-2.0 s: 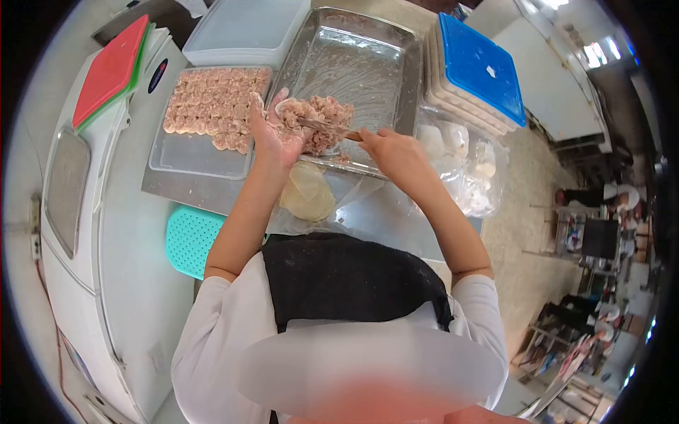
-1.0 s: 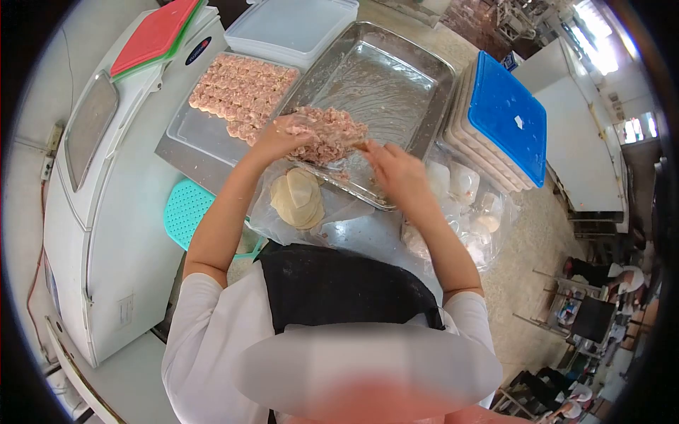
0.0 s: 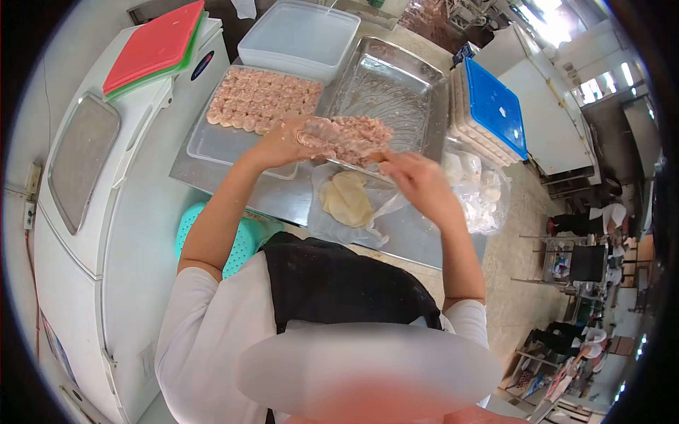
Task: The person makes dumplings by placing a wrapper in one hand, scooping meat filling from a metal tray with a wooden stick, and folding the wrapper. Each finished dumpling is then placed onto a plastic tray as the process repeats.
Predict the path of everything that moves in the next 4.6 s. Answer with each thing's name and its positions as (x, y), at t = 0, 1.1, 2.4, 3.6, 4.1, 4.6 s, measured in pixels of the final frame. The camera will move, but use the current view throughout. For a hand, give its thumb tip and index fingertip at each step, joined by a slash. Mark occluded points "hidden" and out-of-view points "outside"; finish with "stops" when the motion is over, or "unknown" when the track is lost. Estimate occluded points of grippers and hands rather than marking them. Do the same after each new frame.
wooden stick: (355, 155) (407, 162) (390, 153) (387, 141) (413, 146) (390, 150)
dumpling wrapper with meat filling: (315, 135) (257, 140) hidden hidden hidden hidden
dumpling wrapper with meat filling: hidden hidden (350, 176) (356, 124) (388, 130) (360, 139)
left hand: (324, 155)/(321, 129) (267, 149)/(266, 123) (341, 169)/(344, 167) (329, 92)/(357, 102) (394, 144)/(397, 108) (371, 153)/(361, 141)
right hand: (389, 167)/(387, 155) (429, 170)/(437, 177) (401, 156)/(405, 161) (417, 170)/(416, 157) (443, 169)/(432, 163) (410, 163)/(405, 155)

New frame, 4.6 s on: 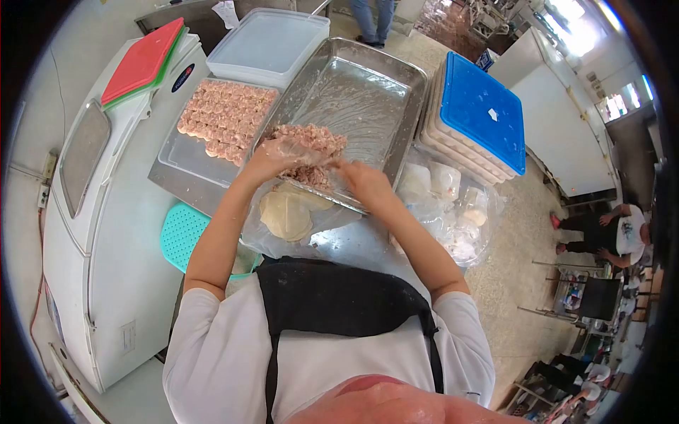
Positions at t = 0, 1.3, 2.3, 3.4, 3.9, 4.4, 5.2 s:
wooden stick: (320, 160) (247, 162) (330, 173) (342, 182) (308, 164) (318, 150) (309, 158)
dumpling wrapper with meat filling: (289, 149) (204, 142) (193, 145) hidden hidden hidden hidden
dumpling wrapper with meat filling: hidden hidden hidden (306, 206) (238, 154) (256, 131) (270, 141)
left hand: (298, 164)/(294, 151) (208, 157)/(211, 131) (200, 149)/(201, 132) (297, 208)/(300, 199) (227, 154)/(227, 143) (248, 122)/(261, 117) (238, 120)/(277, 120)
right hand: (344, 176)/(340, 166) (261, 178)/(267, 164) (350, 185)/(364, 195) (375, 188)/(380, 193) (324, 174)/(334, 182) (324, 166)/(321, 172) (334, 183)/(336, 170)

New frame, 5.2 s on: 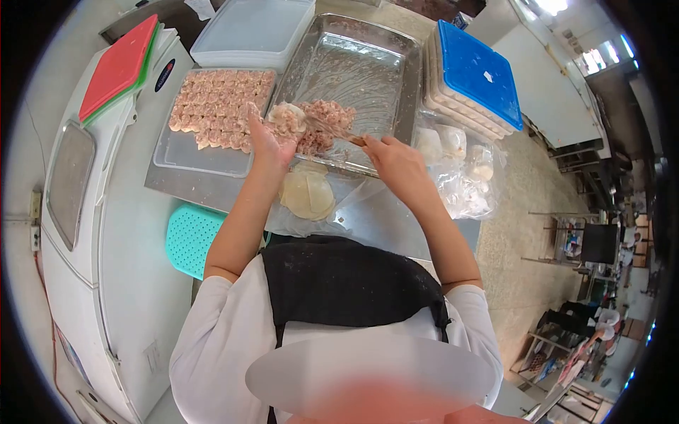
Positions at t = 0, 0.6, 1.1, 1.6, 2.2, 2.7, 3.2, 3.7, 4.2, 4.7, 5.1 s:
wooden stick: (334, 131) (353, 107) (345, 142) (353, 141) (323, 132) (290, 135) (320, 126) (328, 135) (340, 133) (325, 127) (338, 149)
dumpling wrapper with meat filling: (285, 120) (296, 102) (311, 137) (292, 119) (285, 118) (265, 117) (205, 112) (186, 145) (180, 138) hidden hidden
left hand: (249, 102)/(288, 97) (275, 103)/(289, 90) (321, 151)/(317, 126) (302, 138)/(286, 102) (301, 141)/(300, 122) (270, 138)/(285, 109) (207, 130)/(213, 106) (191, 150)/(179, 124) (186, 139)/(182, 115) (288, 129)/(288, 120) (323, 191)/(320, 178)
right hand: (364, 153)/(362, 140) (385, 130)/(377, 124) (367, 146)/(358, 139) (381, 147)/(377, 137) (351, 155)/(350, 145) (315, 166)/(319, 155) (328, 159)/(332, 149) (330, 174)/(329, 166) (349, 163)/(348, 158) (348, 151)/(351, 149) (342, 153)/(351, 156)

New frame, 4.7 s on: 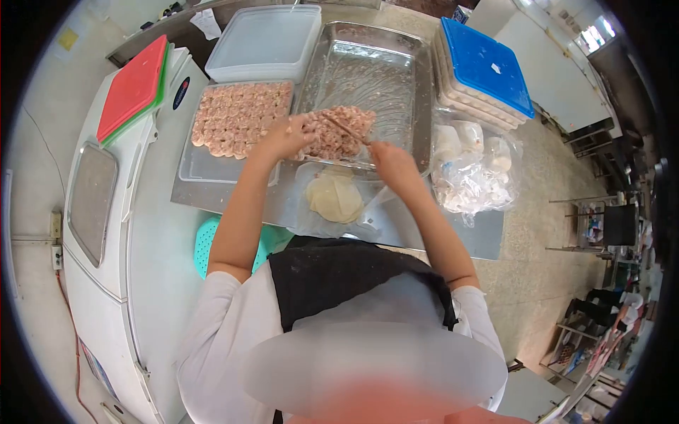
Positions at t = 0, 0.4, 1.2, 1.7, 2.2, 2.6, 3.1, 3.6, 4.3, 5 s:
wooden stick: (348, 131) (362, 152) (355, 152) (351, 144) (352, 124) (370, 133) (379, 130) (405, 120) (379, 118) (383, 132)
dumpling wrapper with meat filling: hidden (347, 197) (337, 181) (300, 160) (332, 105) (332, 125) (331, 121) (365, 116) (326, 127) (345, 128)
left hand: (312, 136)/(311, 128) (352, 193)/(348, 181) (322, 163)/(329, 165) (289, 149)/(302, 143) (281, 92)/(317, 87) (293, 106)/(327, 100) (303, 102)/(333, 99) (374, 127)/(365, 84) (346, 135)/(329, 117) (354, 146)/(353, 120)
right hand: (372, 152)/(375, 150) (367, 156)/(375, 158) (375, 150)/(379, 157) (369, 145)/(366, 150) (371, 139)/(369, 129) (402, 149)/(398, 137) (410, 136)/(404, 127) (441, 130)/(431, 125) (416, 135)/(408, 120) (409, 137)/(402, 129)

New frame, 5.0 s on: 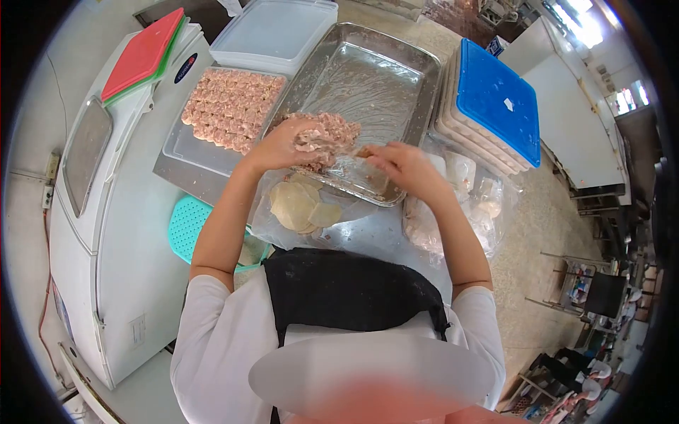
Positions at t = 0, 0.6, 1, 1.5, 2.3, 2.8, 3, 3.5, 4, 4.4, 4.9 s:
wooden stick: (348, 151) (300, 159) (342, 153) (314, 164) (329, 176) (338, 156) (326, 165) (316, 169) (335, 176) (328, 143) (334, 157)
dumpling wrapper with meat filling: (311, 139) (270, 142) (178, 141) (187, 127) hidden hidden hidden hidden hidden hidden hidden
dumpling wrapper with meat filling: hidden hidden hidden hidden (297, 206) (314, 196) (304, 197) (296, 193) (293, 187) (305, 131) (298, 138)
left hand: (316, 159)/(322, 132) (277, 161)/(277, 128) (184, 149)/(177, 128) (192, 136)/(186, 115) (296, 216)/(304, 206) (310, 194)/(313, 186) (304, 191)/(307, 181) (293, 188)/(299, 181) (296, 188)/(306, 183) (276, 105)/(306, 104) (268, 117)/(305, 114)
right hand: (374, 162)/(371, 151) (335, 178)/(334, 161) (347, 200)/(347, 186) (311, 211)/(315, 198) (356, 184)/(362, 188) (360, 155)/(377, 161) (330, 171)/(339, 174) (327, 173)/(340, 179) (357, 184)/(367, 189) (340, 164)/(344, 152) (379, 187)/(370, 170)

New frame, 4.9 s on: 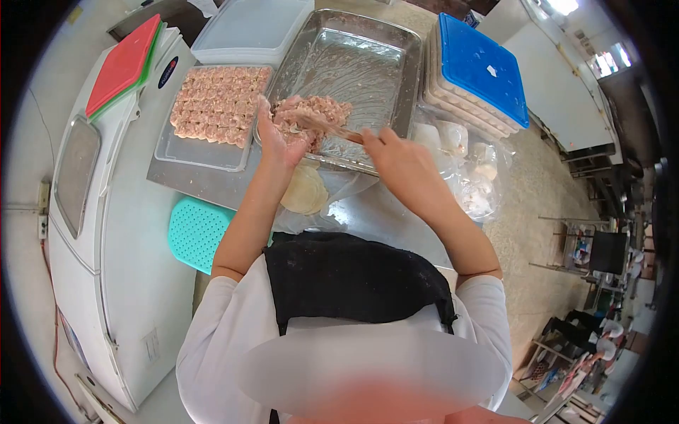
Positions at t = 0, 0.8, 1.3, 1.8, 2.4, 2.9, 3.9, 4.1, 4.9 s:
wooden stick: (334, 130) (334, 119) (322, 142) (228, 132) (295, 145) (283, 141) (333, 154) (327, 152) (321, 150)
dumpling wrapper with meat filling: (294, 120) (293, 121) (275, 130) (202, 133) (157, 138) (167, 133) hidden hidden hidden
left hand: (262, 102)/(297, 96) (308, 135)/(304, 120) (286, 147)/(285, 109) (212, 149)/(209, 124) (160, 148)/(154, 129) (168, 142)/(164, 123) (292, 197)/(297, 185) (308, 195)/(312, 181) (275, 142)/(278, 133)
right hand: (381, 154)/(371, 139) (371, 136)/(367, 127) (360, 154)/(354, 143) (254, 155)/(259, 137) (300, 185)/(304, 177) (284, 184)/(287, 175) (361, 161)/(364, 164) (351, 160)/(356, 161) (347, 159)/(349, 161)

